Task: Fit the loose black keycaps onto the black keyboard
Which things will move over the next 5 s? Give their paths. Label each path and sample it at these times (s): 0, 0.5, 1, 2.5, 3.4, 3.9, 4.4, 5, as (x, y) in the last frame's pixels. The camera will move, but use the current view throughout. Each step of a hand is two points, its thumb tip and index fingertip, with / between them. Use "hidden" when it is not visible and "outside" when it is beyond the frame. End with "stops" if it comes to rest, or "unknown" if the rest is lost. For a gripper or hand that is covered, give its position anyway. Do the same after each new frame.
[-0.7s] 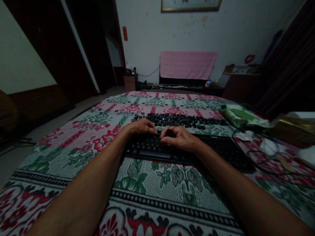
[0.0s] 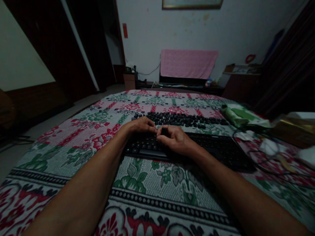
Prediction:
black keycap puller: (165, 132) (171, 127) (179, 123) (199, 122) (199, 125) stops
left hand: (157, 132)/(155, 133) (157, 131)/(156, 131) (166, 136)/(167, 136) (167, 135)/(164, 136) stops
right hand: (159, 138)/(158, 139) (163, 129)/(165, 129) (171, 123)/(171, 124) (198, 124)/(193, 121) (196, 123)/(194, 125) (201, 123)/(194, 119) (195, 128)/(192, 126) (193, 129)/(193, 130)

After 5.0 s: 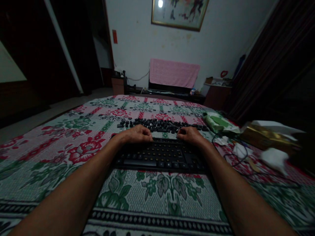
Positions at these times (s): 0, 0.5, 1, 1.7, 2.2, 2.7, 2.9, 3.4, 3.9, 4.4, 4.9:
black keycap puller: (182, 132) (183, 132) (171, 124) (167, 129) (164, 127) (173, 125) (173, 126) (168, 127) (165, 126) (148, 142) (143, 146)
black keycap: hidden hidden (165, 128) (162, 129) (159, 126) (134, 127) (137, 127) (137, 128) hidden hidden hidden
left hand: (152, 141)/(150, 142) (150, 138)/(148, 139) (158, 131)/(159, 128) (160, 131)/(163, 127) (158, 129)/(161, 127) (133, 130)/(135, 128) (136, 130)/(139, 128) (137, 131)/(140, 128) (137, 131)/(140, 126) (136, 133)/(138, 134) (135, 133)/(138, 135)
right hand: (178, 136)/(177, 136) (177, 135)/(178, 136) (168, 127)/(169, 127) (163, 128)/(163, 126) (159, 125)/(159, 125) (172, 120)/(170, 122) (171, 120)/(168, 122) (161, 127)/(163, 126) (156, 131)/(158, 127) (143, 149)/(141, 148) (140, 153)/(138, 154)

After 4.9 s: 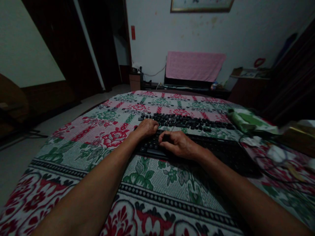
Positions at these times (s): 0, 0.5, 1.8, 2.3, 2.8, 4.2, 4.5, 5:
black keycap puller: (166, 138) (168, 132) (184, 124) (182, 125) stops
black keycap: hidden hidden (172, 133) (156, 123) (151, 122) (154, 121) hidden hidden
left hand: (156, 126)/(158, 128) (157, 126)/(157, 129) (168, 136)/(162, 137) (156, 127)/(156, 126) (152, 125)/(153, 124) (153, 123)/(155, 120) (153, 124)/(155, 120) (153, 123)/(153, 122)
right hand: (163, 144)/(161, 145) (163, 136)/(162, 138) (176, 124)/(175, 124) (175, 124)/(174, 126) (173, 125)/(173, 127) stops

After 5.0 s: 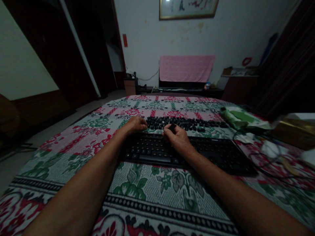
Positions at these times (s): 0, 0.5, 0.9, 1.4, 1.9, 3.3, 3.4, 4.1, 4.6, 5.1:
black keycap puller: (172, 128) (158, 137) (156, 140) (151, 140) (168, 127) (175, 125) (175, 125) (173, 126) stops
left hand: (146, 127)/(147, 126) (147, 131)/(147, 134) (147, 131)/(146, 135) (146, 131)/(146, 135) (149, 127)/(150, 127) (141, 127)/(142, 126) (142, 128)/(144, 126) (141, 130)/(144, 125) (142, 128)/(145, 128) (143, 127)/(147, 124)
right hand: (164, 129)/(164, 131) (152, 144)/(150, 144) (150, 146)/(148, 147) (147, 145)/(146, 148) (159, 128)/(160, 130) (167, 123)/(165, 126) (166, 124)/(165, 126) (165, 125)/(164, 128) stops

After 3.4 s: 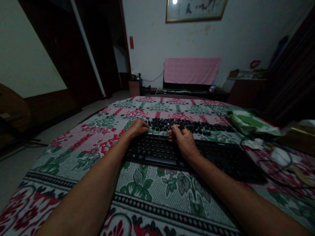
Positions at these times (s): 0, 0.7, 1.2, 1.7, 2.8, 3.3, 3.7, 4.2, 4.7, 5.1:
black keycap puller: (181, 128) (179, 129) (179, 129) (179, 129) (174, 131) (175, 131) (168, 132) (156, 140) (155, 141) (153, 142)
left hand: (148, 130)/(149, 128) (146, 131)/(149, 126) (147, 129)/(150, 129) (148, 129)/(152, 125) (148, 133)/(151, 134) (147, 134)/(150, 137) stops
right hand: (173, 126)/(171, 128) (171, 127)/(170, 130) (171, 127)/(169, 131) (171, 128)/(169, 132) (166, 129)/(166, 135) (167, 131)/(166, 135) (161, 133)/(159, 138) (151, 143)/(149, 146) (150, 144)/(149, 148) (148, 146)/(146, 149)

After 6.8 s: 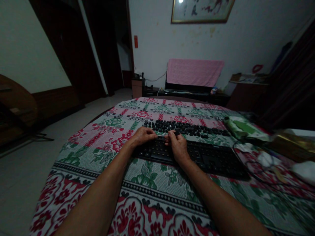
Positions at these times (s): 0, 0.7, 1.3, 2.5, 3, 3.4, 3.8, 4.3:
black keycap puller: (176, 134) (174, 134) (174, 134) (163, 140) (157, 144) (152, 143) (152, 138) (163, 132)
black keycap: (156, 136) (149, 130) (150, 128) hidden hidden hidden hidden hidden
left hand: (157, 137)/(156, 138) (149, 133)/(149, 131) (150, 130)/(151, 127) (151, 132)/(152, 135) (151, 132)/(151, 136) (151, 132)/(151, 136) (150, 133)/(150, 136) (151, 131)/(153, 131)
right hand: (169, 131)/(168, 133) (168, 132)/(166, 136) (168, 132)/(166, 136) (158, 141)/(155, 143) (152, 146)/(149, 147) (149, 146)/(146, 148) (148, 141)/(146, 144) (158, 132)/(156, 134)

